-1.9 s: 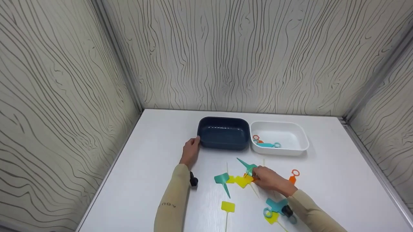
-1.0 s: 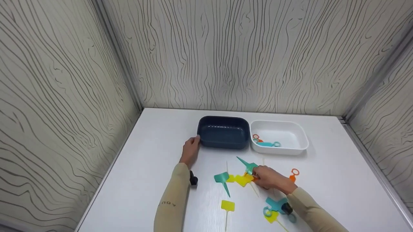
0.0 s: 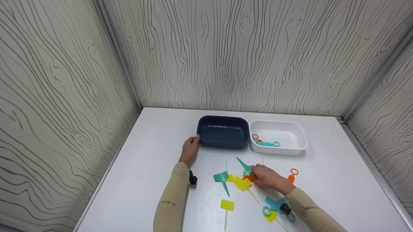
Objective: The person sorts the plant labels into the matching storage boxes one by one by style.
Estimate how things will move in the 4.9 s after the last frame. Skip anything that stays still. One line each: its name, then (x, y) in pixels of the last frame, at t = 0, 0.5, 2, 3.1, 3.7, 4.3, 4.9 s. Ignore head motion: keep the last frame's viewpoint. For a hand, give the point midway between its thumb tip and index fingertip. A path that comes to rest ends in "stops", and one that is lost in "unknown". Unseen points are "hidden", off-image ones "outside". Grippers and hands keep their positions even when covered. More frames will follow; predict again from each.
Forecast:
orange ring-top plant label: (250, 178) (252, 176) (265, 147) (273, 136) (277, 134) (279, 144) (279, 144)
right hand: (256, 184) (258, 182) (273, 153) (281, 143) (285, 138) (284, 144) (284, 152)

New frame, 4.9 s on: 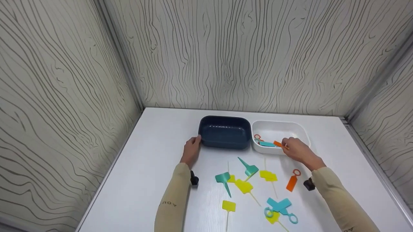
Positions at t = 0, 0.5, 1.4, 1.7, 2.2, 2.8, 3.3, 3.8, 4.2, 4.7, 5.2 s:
orange ring-top plant label: (293, 181) (293, 181) (291, 183) (292, 183) (291, 183) (290, 181) (290, 172) (287, 160) (286, 151) (286, 143) (288, 139)
right hand: (286, 153) (288, 162) (294, 187) (296, 188) (295, 188) (294, 187) (294, 178) (293, 167) (294, 159) (294, 151) (296, 147)

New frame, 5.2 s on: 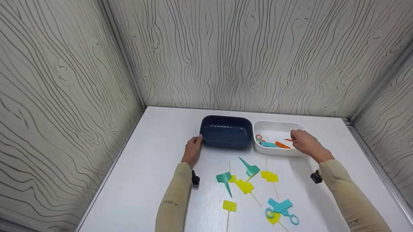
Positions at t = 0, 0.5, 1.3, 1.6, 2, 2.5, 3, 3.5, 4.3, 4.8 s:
right hand: (298, 148) (298, 144) (296, 151) (294, 157) (289, 170) (282, 184) (277, 199) (276, 204) (277, 208) (277, 210)

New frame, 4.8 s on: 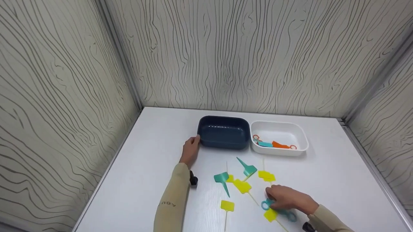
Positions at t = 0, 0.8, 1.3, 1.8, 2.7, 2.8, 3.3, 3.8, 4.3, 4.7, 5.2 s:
light blue ring-top plant label: (271, 203) (269, 197) (266, 188) (269, 175) (280, 149) (281, 146) (284, 139) (286, 136) (279, 139) stops
light blue ring-top plant label: (284, 212) (273, 199) (267, 192) (277, 190) stops
right hand: (274, 209) (272, 204) (271, 196) (274, 184) (283, 149) (283, 146) (287, 138) (289, 135) (290, 135) (285, 141) (281, 151)

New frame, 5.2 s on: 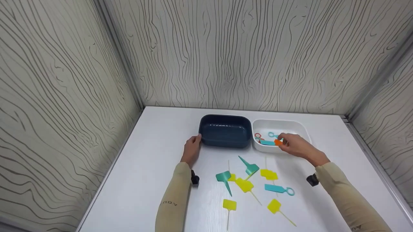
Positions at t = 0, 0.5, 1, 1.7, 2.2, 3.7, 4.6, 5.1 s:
light blue ring-top plant label: (279, 189) (279, 189) (279, 189) (273, 188) (273, 187) (276, 175) (285, 144) (284, 132)
right hand: (283, 149) (279, 168) (278, 182) (279, 193) (279, 194) (281, 179) (291, 150) (289, 138)

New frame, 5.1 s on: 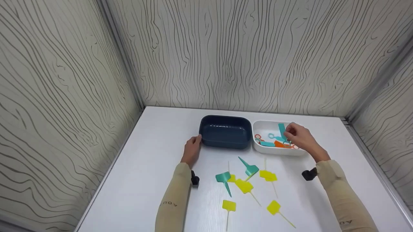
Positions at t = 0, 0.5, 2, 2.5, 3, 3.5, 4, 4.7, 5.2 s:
light blue ring-top plant label: (284, 133) (282, 129) (265, 137) stops
left hand: (206, 142) (206, 142) (206, 142) (206, 142) (204, 143) (202, 143) (207, 147) (219, 154) (226, 163)
right hand: (289, 139) (288, 134) (274, 151) (274, 155) (282, 156) (296, 149) (307, 148) (316, 149) (315, 149)

